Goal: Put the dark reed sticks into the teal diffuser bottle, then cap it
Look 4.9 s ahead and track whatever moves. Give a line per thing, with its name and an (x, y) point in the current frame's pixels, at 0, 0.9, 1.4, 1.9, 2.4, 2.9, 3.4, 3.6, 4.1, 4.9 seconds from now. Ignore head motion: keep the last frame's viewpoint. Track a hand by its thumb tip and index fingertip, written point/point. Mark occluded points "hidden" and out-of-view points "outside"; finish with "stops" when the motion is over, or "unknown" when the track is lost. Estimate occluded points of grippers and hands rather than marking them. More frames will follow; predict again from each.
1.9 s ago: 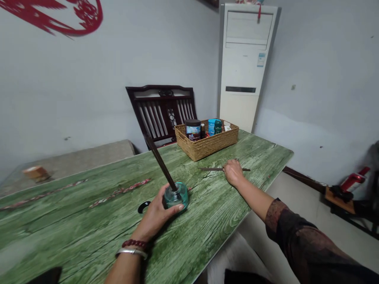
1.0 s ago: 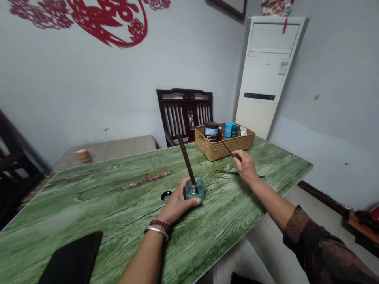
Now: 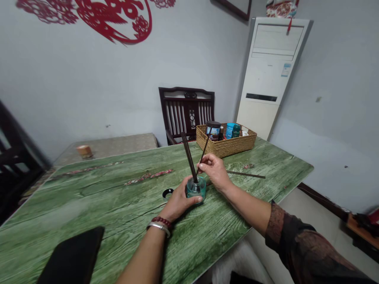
dark reed stick: (204, 151) (207, 160) (207, 160) (207, 160) hidden hidden hidden hidden hidden hidden
dark reed stick: (244, 174) (244, 174) (242, 174) (231, 157) (202, 155) (198, 156) hidden hidden hidden hidden
dark reed stick: hidden hidden hidden (245, 174) (245, 174) (245, 174) (245, 174) (245, 175) (238, 153) (201, 148)
right hand: (198, 165)/(201, 164) (243, 172)/(242, 174) (242, 173)/(240, 174) (229, 165)/(228, 164) (198, 153)/(198, 150) (195, 166)/(195, 164) (241, 170)/(240, 172) (248, 175)/(245, 176) (238, 161)/(236, 160) (197, 163)/(200, 162)

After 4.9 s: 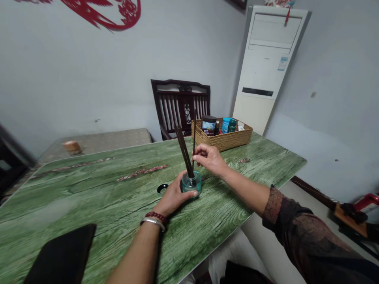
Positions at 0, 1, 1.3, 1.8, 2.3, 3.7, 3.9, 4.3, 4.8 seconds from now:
teal glass diffuser bottle: (191, 183) (185, 170) (176, 158) (178, 152) (178, 152) (173, 155) (176, 163) (185, 189) (191, 190)
bunch of dark reed sticks: (184, 152) (175, 141) (166, 132) (168, 127) (168, 127) (163, 129) (166, 134) (176, 152) (186, 151)
dark reed stick: (194, 142) (191, 142) (178, 134) (178, 131) (178, 131) (176, 132) (180, 137) (195, 151) (197, 150)
left hand: (199, 192)/(193, 173) (191, 174)/(183, 164) (180, 160)/(172, 152) (174, 156)/(162, 151) (158, 167)/(140, 143) (182, 150)/(169, 143) (185, 157)/(173, 152) (197, 187)/(187, 175) (197, 191)/(189, 173)
right hand: (192, 158)/(194, 157) (207, 170)/(204, 170) (206, 170)/(203, 171) (204, 171)/(204, 170) (208, 145)/(203, 126) (190, 171)/(187, 166) (192, 165)/(191, 162) (181, 176)/(184, 152) (184, 164)/(183, 172)

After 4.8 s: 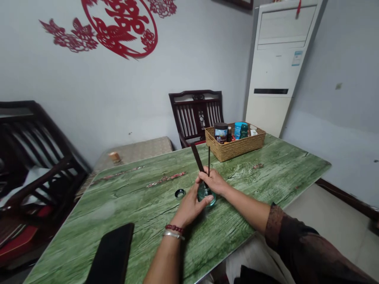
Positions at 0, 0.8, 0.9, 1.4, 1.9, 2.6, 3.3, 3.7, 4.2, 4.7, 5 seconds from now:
teal glass diffuser bottle: (206, 196) (207, 194) (207, 194) (207, 194) (207, 194) (197, 193) stops
round silver bottle cap: (180, 193) (181, 192) (182, 194) (182, 181) (203, 185) (196, 185) (195, 186) stops
bunch of dark reed sticks: (199, 162) (221, 151) (232, 165) (241, 170) (245, 171) stops
left hand: (210, 198)/(204, 181) (185, 195)/(184, 185) (184, 195)/(186, 187) (182, 184)/(180, 174) (207, 190)/(200, 184) (201, 190)/(197, 182) (198, 189)/(194, 180) (201, 192)/(194, 183) (200, 191)/(194, 178) (199, 192)/(193, 183) (197, 193)/(196, 181)
right hand: (198, 174)/(198, 180) (225, 158)/(227, 159) (232, 168)/(235, 166) (238, 171)/(242, 168) (209, 208)/(203, 182) (196, 206)/(195, 184) (194, 207)/(194, 186) stops

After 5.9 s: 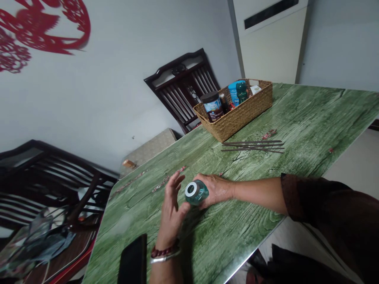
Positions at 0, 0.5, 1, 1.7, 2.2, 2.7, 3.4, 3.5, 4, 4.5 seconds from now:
teal glass diffuser bottle: (197, 192) (198, 191) (196, 203) (196, 203) (196, 203) (196, 198) (197, 193) stops
left hand: (194, 197)/(182, 174) (199, 194)/(192, 179) (172, 211)/(171, 206) (186, 226)/(186, 240) (185, 224)/(185, 237) (181, 197)/(175, 175) (194, 193)/(189, 175) (196, 197)/(185, 175) (160, 196)/(174, 176) (160, 196)/(172, 175)
right hand: (199, 210)/(193, 185) (199, 208)/(194, 183) (201, 204)/(200, 175) (222, 195)/(239, 200) (221, 197)/(238, 200) (204, 210)/(194, 177) (202, 207)/(193, 182) stops

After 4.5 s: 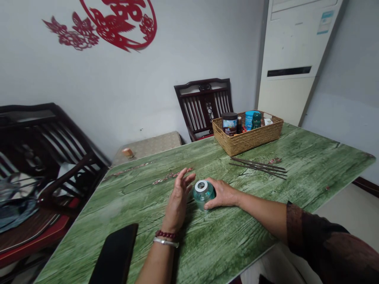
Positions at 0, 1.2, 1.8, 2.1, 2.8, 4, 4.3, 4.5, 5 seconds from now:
round silver bottle cap: (201, 186) (181, 182) (177, 189) (176, 192) stops
dark reed stick: hidden hidden hidden hidden (255, 163) (197, 167) stops
left hand: (177, 183)/(187, 170) (188, 186)/(177, 178) (181, 185)/(175, 179) (201, 195)/(194, 173) (211, 203)/(204, 181) stops
right hand: (204, 211)/(201, 186) (203, 211)/(201, 187) (204, 211)/(201, 186) (207, 195)/(203, 172) (253, 165)/(252, 165) (206, 171)/(207, 170) (254, 156)/(252, 155) (255, 161)/(257, 162) (251, 167)/(249, 166)

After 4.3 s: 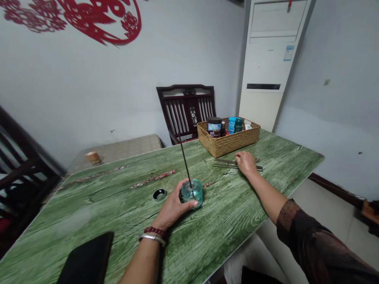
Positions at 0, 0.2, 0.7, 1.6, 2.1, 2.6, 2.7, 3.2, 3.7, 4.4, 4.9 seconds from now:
dark reed stick: hidden hidden (235, 167) (225, 147) (199, 155) (187, 162) stops
dark reed stick: hidden hidden hidden hidden hidden hidden (234, 167) (236, 168) (234, 133) (200, 153) (195, 159)
right hand: (237, 157)/(235, 156) (237, 162)/(239, 163) (235, 167)/(233, 166) (226, 150)/(225, 149) (196, 160)/(199, 159) (232, 160)/(230, 160) (237, 163)/(235, 163) (239, 164)/(237, 166) (229, 144)/(228, 141) (195, 167)/(197, 165) (218, 161)/(215, 161)

